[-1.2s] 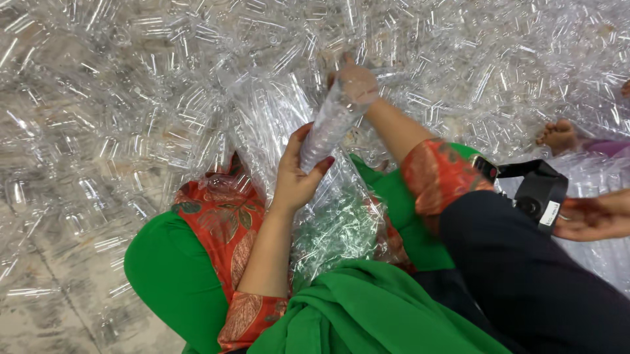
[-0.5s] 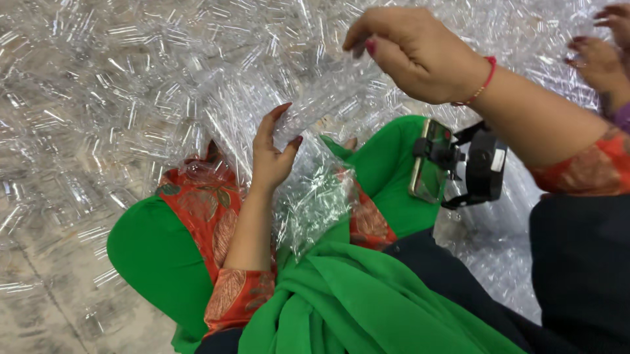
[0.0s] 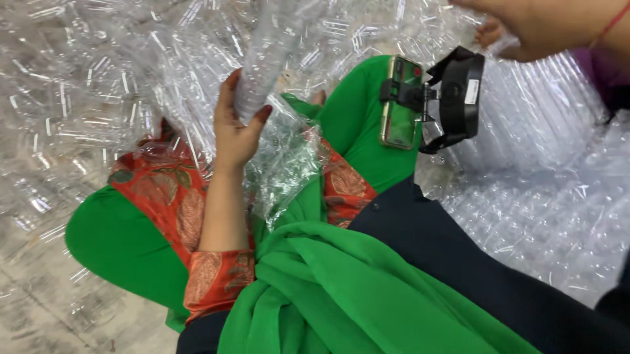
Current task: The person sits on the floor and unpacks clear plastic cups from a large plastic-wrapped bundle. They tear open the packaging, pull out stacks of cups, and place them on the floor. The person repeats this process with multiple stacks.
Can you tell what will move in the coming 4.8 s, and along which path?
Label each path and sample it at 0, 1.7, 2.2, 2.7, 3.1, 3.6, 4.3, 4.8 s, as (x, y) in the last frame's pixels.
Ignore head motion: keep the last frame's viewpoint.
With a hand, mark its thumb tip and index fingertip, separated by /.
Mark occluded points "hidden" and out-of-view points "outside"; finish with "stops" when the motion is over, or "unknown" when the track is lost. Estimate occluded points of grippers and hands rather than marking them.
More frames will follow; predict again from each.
long stack of clear plastic cups: (268, 51) (277, 17) (272, 14) (280, 44) (285, 53) (253, 44) (321, 53) (345, 165)
smartphone in black head-strap mount: (428, 101) hidden hidden hidden outside hidden hidden hidden
left hand: (270, 109)/(243, 71) (293, 83)/(258, 45) (296, 78)/(259, 38) (296, 85)/(262, 40) (298, 89)/(266, 47) (281, 94)/(243, 59) (260, 181)/(210, 138) (239, 191)/(237, 185)

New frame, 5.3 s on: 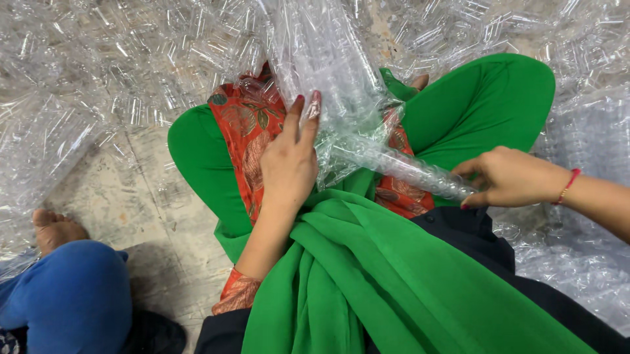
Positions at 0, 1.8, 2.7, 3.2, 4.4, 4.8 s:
clear plastic cup: hidden hidden outside (333, 78) (325, 105) (331, 108)
clear plastic cup: hidden hidden hidden (380, 40) (334, 79) (339, 93)
clear plastic cup: hidden hidden hidden hidden (385, 18) (365, 56)
left hand: (304, 142)/(318, 106) (318, 139)/(317, 105) (363, 113)/(355, 59) (352, 70)/(342, 60) (322, 59)/(337, 42) (348, 84)/(334, 36)

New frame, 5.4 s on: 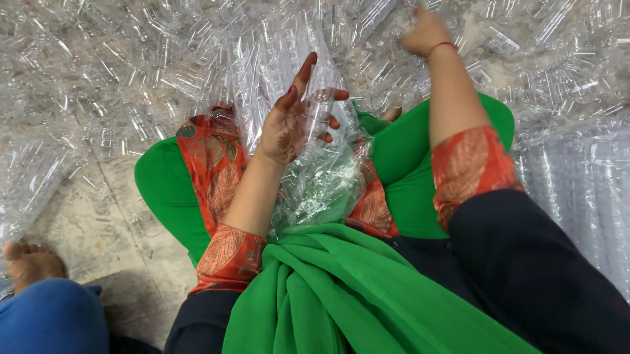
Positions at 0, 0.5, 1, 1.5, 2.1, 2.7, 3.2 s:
clear plastic cup: (309, 130) (314, 132) (312, 140) (309, 142) (296, 123) (294, 129) (309, 142)
clear plastic cup: (314, 116) (318, 120) (314, 128) (314, 132) (297, 111) (300, 119) (316, 132)
clear plastic cup: (319, 101) (322, 105) (317, 114) (319, 120) (299, 98) (307, 108) (321, 123)
clear plastic cup: hidden hidden (371, 51) (332, 78) (302, 78) (314, 95) (328, 114)
clear plastic cup: hidden hidden hidden hidden (369, 51) (400, 37) (340, 86)
left hand: (293, 87)/(310, 56) (312, 128)/(311, 60) (306, 101)/(316, 70) (325, 121)/(305, 67) (299, 91)/(284, 53) (302, 105)/(308, 64) (322, 134)/(333, 81)
right hand: (397, 35)/(409, 5) (412, 20)/(405, 15) (363, 50)/(371, 36) (343, 69)/(326, 66) (364, 65)/(380, 44) (404, 43)/(405, 16) (361, 90)/(346, 59)

